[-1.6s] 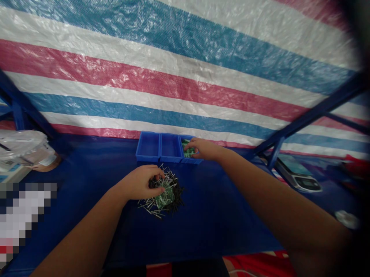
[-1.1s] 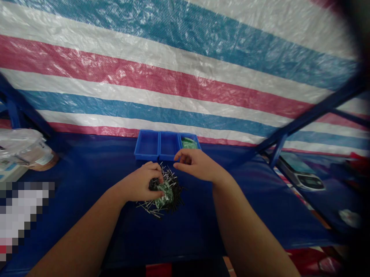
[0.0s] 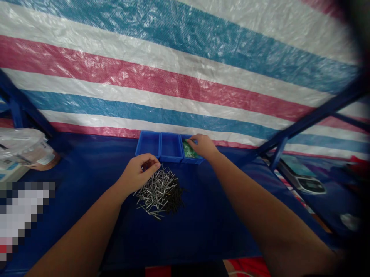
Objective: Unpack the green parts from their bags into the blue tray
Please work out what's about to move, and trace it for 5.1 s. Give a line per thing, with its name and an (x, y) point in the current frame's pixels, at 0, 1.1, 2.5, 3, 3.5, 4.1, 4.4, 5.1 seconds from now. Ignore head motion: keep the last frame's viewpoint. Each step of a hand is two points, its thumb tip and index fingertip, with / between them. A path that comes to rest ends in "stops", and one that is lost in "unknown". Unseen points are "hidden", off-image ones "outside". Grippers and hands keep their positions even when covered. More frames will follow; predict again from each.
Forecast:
thin silver metal pin: hidden hidden (154, 153) hidden hidden hidden (145, 155) (145, 155)
left hand: (159, 164)/(158, 167) (156, 185)/(164, 182) (151, 156)/(152, 157) (156, 164)/(156, 164) (158, 168)/(159, 170) (149, 155)/(145, 162) (154, 163)/(151, 167) (149, 156)/(148, 155)
right hand: (189, 139)/(189, 141) (171, 183)/(164, 176) (171, 167)/(168, 167) (170, 165)/(169, 165) (168, 166)/(168, 163) (166, 172)/(156, 169) (165, 172)/(162, 172) (171, 162)/(171, 160)

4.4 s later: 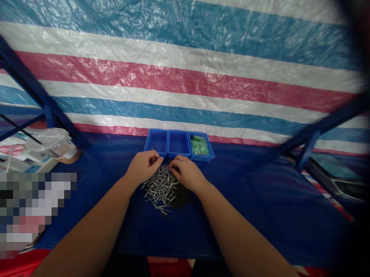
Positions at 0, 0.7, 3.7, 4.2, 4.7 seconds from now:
left hand: (162, 159)/(158, 163) (157, 152)/(156, 152) (244, 192)/(236, 148) (262, 195)/(241, 147) (210, 141)/(216, 142)
right hand: (172, 168)/(169, 169) (178, 158)/(179, 156) (211, 161)/(173, 172) unknown

